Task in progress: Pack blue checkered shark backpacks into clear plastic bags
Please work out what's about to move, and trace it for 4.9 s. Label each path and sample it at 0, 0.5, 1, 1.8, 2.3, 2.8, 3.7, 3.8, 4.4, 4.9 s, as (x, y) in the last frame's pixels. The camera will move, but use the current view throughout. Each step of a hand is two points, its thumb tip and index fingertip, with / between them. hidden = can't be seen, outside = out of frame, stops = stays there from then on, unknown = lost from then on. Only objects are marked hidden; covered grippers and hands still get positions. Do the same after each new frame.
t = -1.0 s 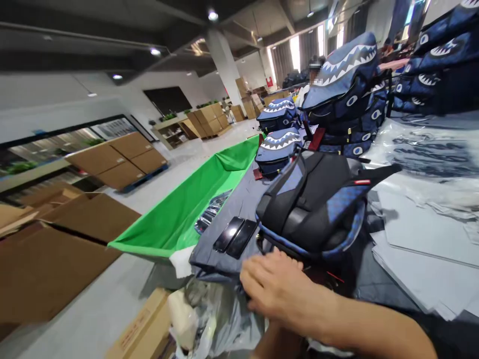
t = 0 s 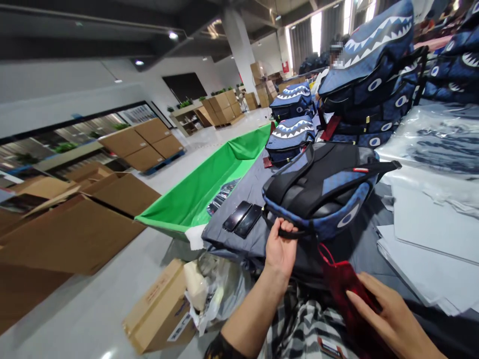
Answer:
red hang tags: (347, 291) (328, 289) (334, 279) hidden hidden (313, 273) (306, 292) (302, 293) (327, 291) (327, 289)
white tissue paper sheet: (438, 219) (438, 219) (438, 219) (438, 219) (442, 221) (405, 306) hidden hidden (306, 276) (309, 275)
left hand: (279, 218)/(280, 220) (311, 256)/(314, 259) (304, 273)/(302, 266) (324, 275)/(310, 260) (325, 278)/(335, 272) (407, 311)/(384, 293) (312, 256)/(315, 264) (308, 255)/(312, 266) (322, 267)/(321, 260) (313, 255)/(308, 250)
right hand: (350, 284)/(343, 279) (350, 296)/(340, 274) (334, 280)/(324, 268) (433, 270)/(438, 272) (428, 247)/(430, 253) (442, 278)/(413, 281) unknown

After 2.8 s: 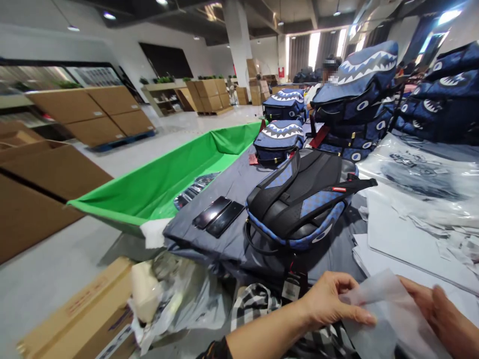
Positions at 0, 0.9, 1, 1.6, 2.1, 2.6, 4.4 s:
red hang tags: (294, 281) (283, 302) (280, 304) (306, 301) (306, 299) (294, 294) hidden
white tissue paper sheet: (393, 319) hidden hidden (286, 287) (289, 285) (290, 292) hidden
left hand: (386, 322)/(361, 303) (293, 263)/(294, 271) (289, 261)/(292, 273) (301, 274)/(301, 267) (293, 262)/(288, 256) (297, 253)/(292, 249) unknown

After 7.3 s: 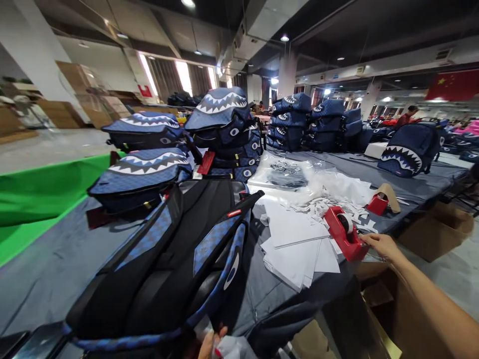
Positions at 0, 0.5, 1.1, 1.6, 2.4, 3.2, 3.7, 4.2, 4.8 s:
blue checkered shark backpack: (168, 264) (168, 264) (168, 264) (168, 264) (168, 264) (209, 254) (223, 250) (202, 235) (194, 235)
white tissue paper sheet: outside (236, 358) outside outside outside hidden hidden hidden hidden
right hand: (357, 233)/(359, 240) (352, 255)/(361, 268) (199, 330)/(218, 323) (207, 322)/(219, 324) (206, 325)/(224, 333) unknown

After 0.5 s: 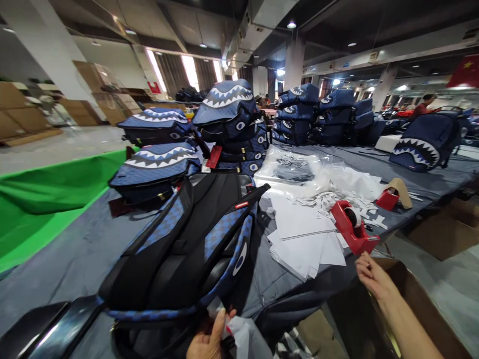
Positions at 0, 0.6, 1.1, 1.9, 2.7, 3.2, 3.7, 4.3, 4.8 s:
blue checkered shark backpack: (187, 249) (187, 249) (187, 249) (187, 249) (220, 243) (232, 241) (213, 226) (205, 226) (203, 231)
white tissue paper sheet: (245, 338) outside (231, 357) (229, 358) hidden hidden hidden hidden hidden
left hand: (229, 308)/(225, 314) (219, 310)/(228, 302) (205, 314)/(223, 298) (212, 313)/(222, 305) (138, 299)/(141, 283) (162, 202)/(156, 204) unknown
right hand: (360, 249)/(369, 263) (213, 311)/(229, 306) (219, 304)/(230, 307) (218, 307)/(235, 315) unknown

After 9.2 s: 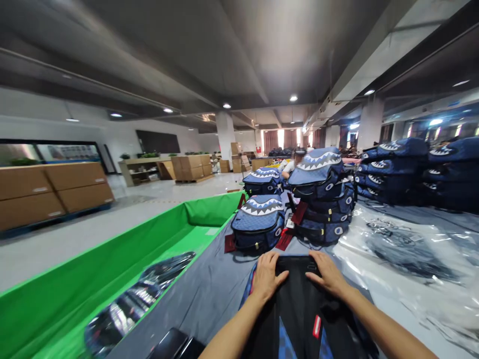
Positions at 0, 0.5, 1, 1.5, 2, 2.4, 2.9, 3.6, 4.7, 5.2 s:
blue checkered shark backpack: (303, 314) outside (314, 349) (307, 333) (308, 323) (304, 307) (304, 302) outside outside outside
left hand: (287, 271)/(284, 257) (286, 319)/(286, 301) (332, 312)/(310, 278) (323, 312)/(311, 285) (316, 318)/(311, 282) (313, 318)/(310, 279) (314, 320)/(309, 286) (310, 304)/(301, 282) (316, 335)/(321, 334) (320, 334)/(310, 297)
right hand: (310, 272)/(307, 256) (322, 314)/(315, 297) (306, 274)/(307, 270) (279, 269)/(272, 270) (277, 273)/(276, 275) (277, 267)/(276, 272) (262, 271)/(264, 264) (307, 294)/(309, 278) outside (319, 294)/(310, 289)

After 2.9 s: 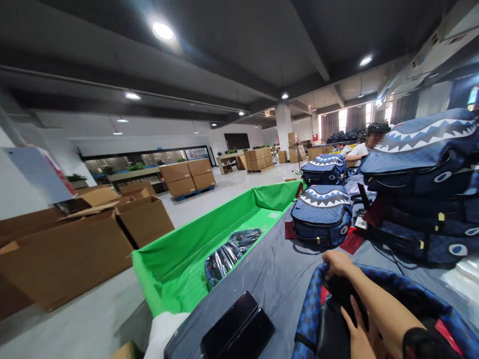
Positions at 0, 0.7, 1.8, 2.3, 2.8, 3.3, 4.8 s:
blue checkered shark backpack: (382, 329) outside outside outside outside outside outside
clear plastic bag: (468, 279) (468, 279) (468, 279) (468, 279) (468, 279) (468, 279) outside
left hand: outside/(394, 313) (399, 343)/(380, 304) outside outside/(399, 333) outside/(382, 326) (375, 308)/(372, 307) outside/(408, 322)
right hand: (322, 268)/(324, 261) (390, 324)/(392, 302) outside (420, 340)/(400, 323) (402, 295)/(397, 282) outside/(397, 339) outside

